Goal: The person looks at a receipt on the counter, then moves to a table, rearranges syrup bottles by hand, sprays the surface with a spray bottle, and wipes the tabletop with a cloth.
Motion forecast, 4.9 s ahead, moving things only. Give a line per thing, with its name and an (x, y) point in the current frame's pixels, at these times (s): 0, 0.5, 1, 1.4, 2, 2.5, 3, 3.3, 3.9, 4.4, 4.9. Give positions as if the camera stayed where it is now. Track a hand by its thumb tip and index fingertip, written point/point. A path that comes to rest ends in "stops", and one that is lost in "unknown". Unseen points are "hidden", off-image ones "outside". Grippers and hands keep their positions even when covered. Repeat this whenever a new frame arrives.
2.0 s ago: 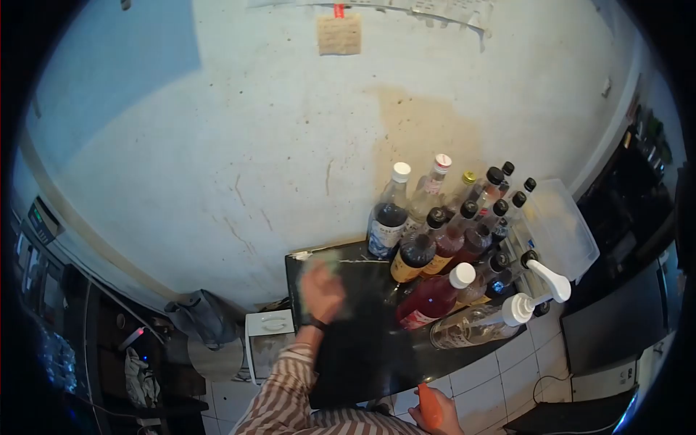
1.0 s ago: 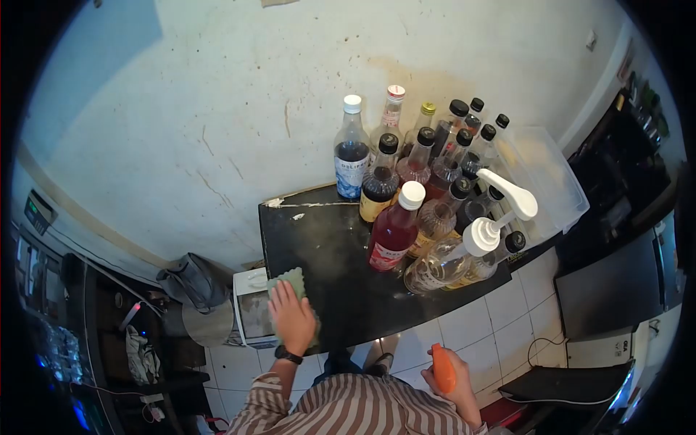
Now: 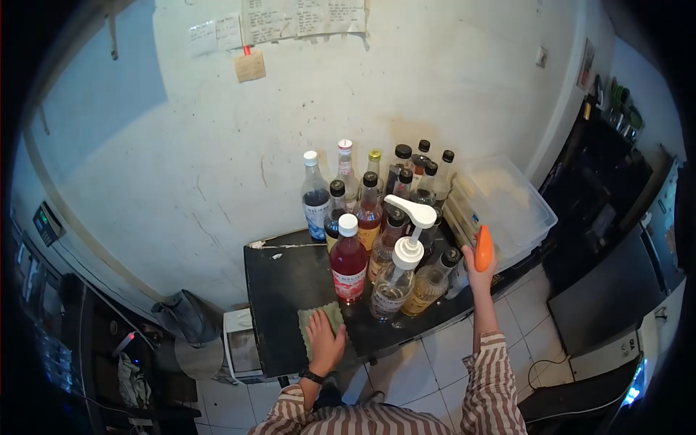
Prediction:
red syrup bottle with white cap: (348, 262) (350, 261) (265, 257) (226, 230) (165, 292) (176, 277) (256, 241) (287, 222) (289, 207) stops
clear bottle with white pump: (395, 281) (395, 281) (392, 283) (328, 256) (256, 218) (257, 215) (254, 208) stops
left hand: (343, 324)/(320, 307) (359, 243)/(350, 227) (241, 233)/(239, 224) (204, 214)/(202, 207) (137, 288)/(134, 277) (145, 273)/(143, 259) (238, 218)/(236, 206) (280, 191)/(278, 184) (284, 175)/(285, 169) stops
right hand: (465, 248)/(482, 231) (452, 305)/(468, 290) (387, 269)/(405, 257) (315, 243)/(329, 226) (241, 203)/(250, 189) (241, 200)/(250, 186) (290, 243)/(299, 212) (314, 297)/(319, 273) (335, 321)/(339, 304) stops

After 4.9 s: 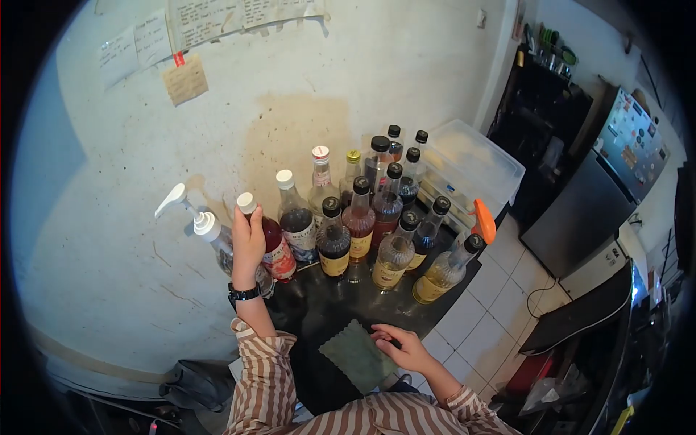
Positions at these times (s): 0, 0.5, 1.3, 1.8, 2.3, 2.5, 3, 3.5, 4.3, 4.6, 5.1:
clear bottle with white pump: (226, 252) (226, 252) (226, 252) (234, 261) (240, 260) (242, 259) (242, 260) (235, 258) stops
pale yellow syrup bottle with black cap: (394, 254) (394, 254) (394, 254) (394, 254) (394, 254) (394, 254) (394, 254) (394, 254) (394, 258) (400, 265) (415, 279)
dark syrup bottle with yellow label: (333, 240) (333, 240) (333, 240) (333, 240) (333, 240) (333, 240) (333, 240) (333, 240) (335, 257) (350, 266) (368, 260)
left hand: (257, 208)/(254, 204) (256, 209)/(252, 200) (249, 306)/(223, 304) (285, 272)/(232, 292) (276, 290)/(237, 281) (275, 289)/(245, 281) (273, 289)/(246, 280) (272, 278)/(238, 271) (341, 225)/(320, 214) (363, 237)/(344, 225) (428, 262)/(410, 238)
right hand: (378, 344)/(374, 326) (392, 344)/(385, 328) (443, 322)/(429, 310) (429, 334)/(416, 320) (265, 245)/(273, 212) (242, 221)/(256, 194) (241, 218)/(249, 197) (367, 242)/(370, 202) (400, 235)/(407, 208) (406, 240)/(409, 216) (474, 251)/(485, 217)

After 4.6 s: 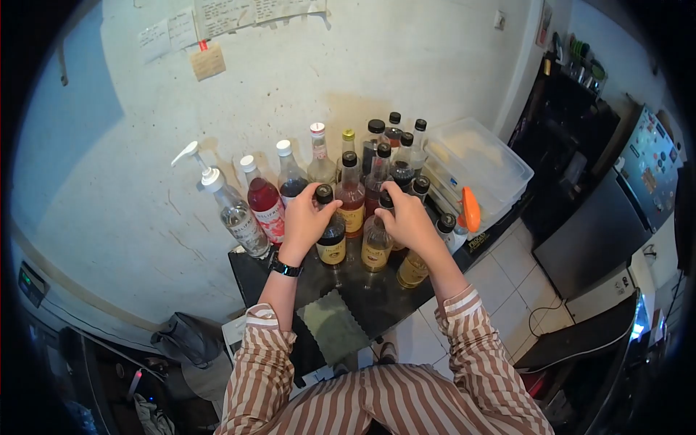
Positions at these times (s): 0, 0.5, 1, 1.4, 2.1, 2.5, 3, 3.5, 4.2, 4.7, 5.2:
pale yellow syrup bottle with black cap: (377, 238) (386, 250) (367, 266) (234, 276) (232, 257) stops
golden syrup bottle with black cap: (419, 262) (419, 262) (421, 259) (353, 278) (256, 245) (256, 243) stops
dark syrup bottle with yellow label: (331, 231) (345, 226) (345, 226) (345, 226) (345, 226) (345, 226) (345, 226) (345, 226) (342, 237) (297, 230) (402, 265)
left hand: (340, 202)/(325, 190) (391, 229)/(377, 205) (356, 249)/(343, 233) (208, 261)/(200, 251) (215, 239)/(207, 229) (216, 238)/(206, 227) (217, 236)/(208, 226) (210, 249)/(186, 232) (225, 301)/(212, 289) (257, 319)/(251, 307) (301, 284)/(296, 269)
right hand: (379, 210)/(384, 188) (439, 226)/(455, 195) (427, 236)/(438, 218) (339, 254)/(347, 230) (230, 222)/(236, 201) (229, 219)/(234, 198) (231, 218)/(235, 197) (245, 229)/(249, 194) (335, 210)/(349, 185) (280, 218)/(294, 195) (398, 241)/(412, 227)

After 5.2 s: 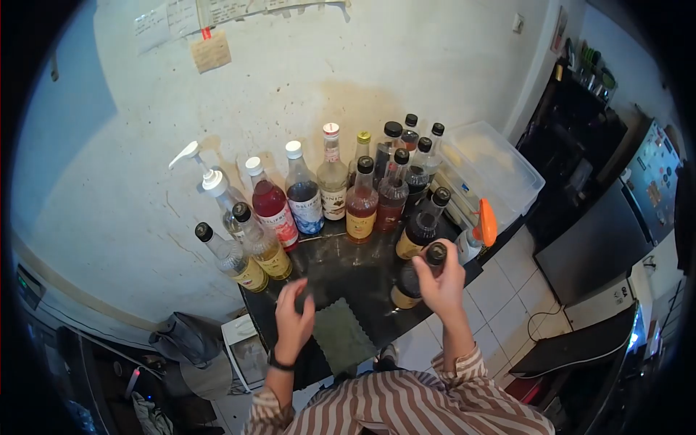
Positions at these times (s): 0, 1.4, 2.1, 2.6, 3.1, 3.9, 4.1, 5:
green cleaning cloth: (341, 336) (341, 336) (341, 336) (341, 336) (341, 336) (334, 331) (318, 340) (325, 279)
spray bottle with orange trigger: (472, 239) (472, 239) (472, 239) (472, 239) (472, 239) (486, 243) (493, 304) (405, 349)
dark syrup bottle with yellow label: (415, 278) (446, 270) stops
amber syrup bottle with yellow label: (361, 203) (439, 224) (437, 229) stops
dark syrup bottle with yellow label: (421, 227) (463, 210) stops
blue syrup bottle with white cap: (303, 194) (303, 194) (305, 192) (344, 233) (402, 236) stops
clear syrup bottle with white and red cap: (333, 178) (333, 178) (337, 187) (378, 238) (409, 282) stops
left hand: (310, 297)/(304, 281) (438, 222)/(425, 195) (315, 180)/(292, 170) (350, 213)/(337, 199) (416, 228)/(409, 201) (367, 335)/(342, 315) (340, 341)/(319, 321) (338, 268)/(314, 254)
right hand: (416, 258)/(431, 243) (463, 173)/(468, 153) (330, 169)/(340, 160) (369, 222)/(377, 206) (416, 281)/(422, 259) (477, 235)/(486, 222) (480, 293)/(488, 271) (387, 350)/(391, 329)

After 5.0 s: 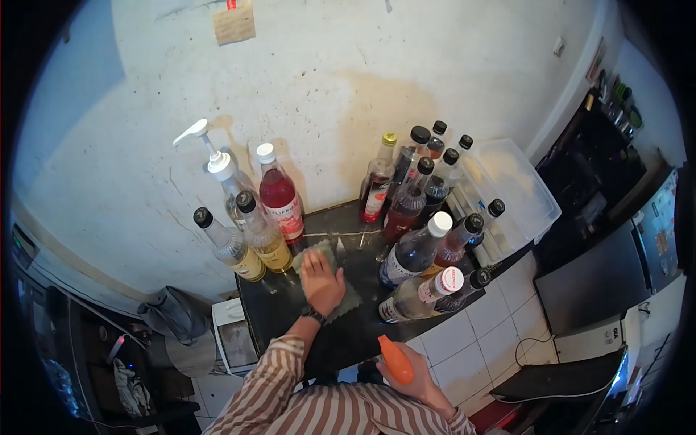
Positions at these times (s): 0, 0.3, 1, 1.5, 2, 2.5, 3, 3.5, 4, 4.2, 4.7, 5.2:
green cleaning cloth: (325, 279) (331, 236) (340, 237) (327, 340) stops
spray bottle with orange trigger: (396, 365) (410, 370) (451, 378) (502, 287) (492, 276) stops
blue syrup bottle with white cap: (412, 253) (412, 253) (412, 253) (412, 253) (412, 253) (412, 253) (413, 259) (343, 212) (315, 193) (314, 192) (313, 193) (314, 175)
clear syrup bottle with white and red cap: (416, 299) (416, 299) (416, 299) (416, 299) (422, 297) (361, 279) (325, 216) (249, 368) (237, 375) (239, 371) (253, 362) (339, 232)
left hand: (340, 270)/(318, 252) (340, 222)/(319, 209) (356, 241)/(351, 223) (344, 342)/(341, 319) (433, 306)/(427, 269) (357, 257)/(348, 234) (310, 195)/(303, 174) (229, 380)/(210, 352) (216, 389)/(202, 369) (219, 392)/(199, 365) (232, 385)/(213, 351) (339, 211)/(332, 189)
right hand: (378, 366)/(386, 345) (393, 370)/(401, 351) (438, 375)/(447, 353) (504, 270)/(520, 254) (483, 274)/(512, 246) (519, 302)/(549, 272) (431, 243)/(432, 218) (353, 186)/(352, 170) (314, 164)/(308, 152) (313, 164)/(304, 152) (313, 164)/(301, 153) (415, 169)/(385, 94)

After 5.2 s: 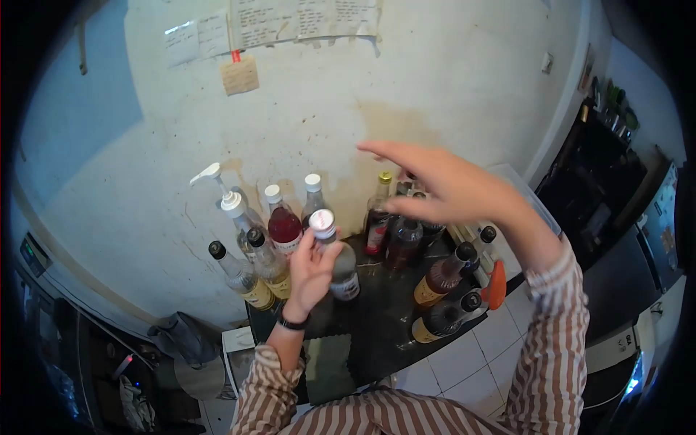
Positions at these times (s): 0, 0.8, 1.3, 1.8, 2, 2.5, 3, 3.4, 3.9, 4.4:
blue syrup bottle with white cap: (315, 207) (315, 207) (315, 207) (315, 207) (315, 207) (315, 207) (315, 207) (325, 229) stops
clear syrup bottle with white and red cap: (338, 264) (353, 216) (354, 216) (354, 216) (354, 218) (355, 221) (355, 217) stops
left hand: (338, 245)/(331, 226) (359, 189)/(350, 180) (360, 191)/(340, 173) (358, 188)/(340, 170) (361, 186)/(348, 181) (360, 189)/(347, 184) (360, 188)/(346, 177) (327, 193)/(305, 185) (326, 197)/(312, 195) (328, 195)/(311, 188)
right hand: (396, 209)/(367, 146) (570, 349)/(589, 305) (540, 345)/(552, 308) (488, 310)/(494, 279) (496, 316)/(503, 286) (516, 316)/(522, 291) (518, 323)/(523, 299) (516, 330)/(522, 306) (512, 337)/(518, 313) (509, 346)/(515, 322)

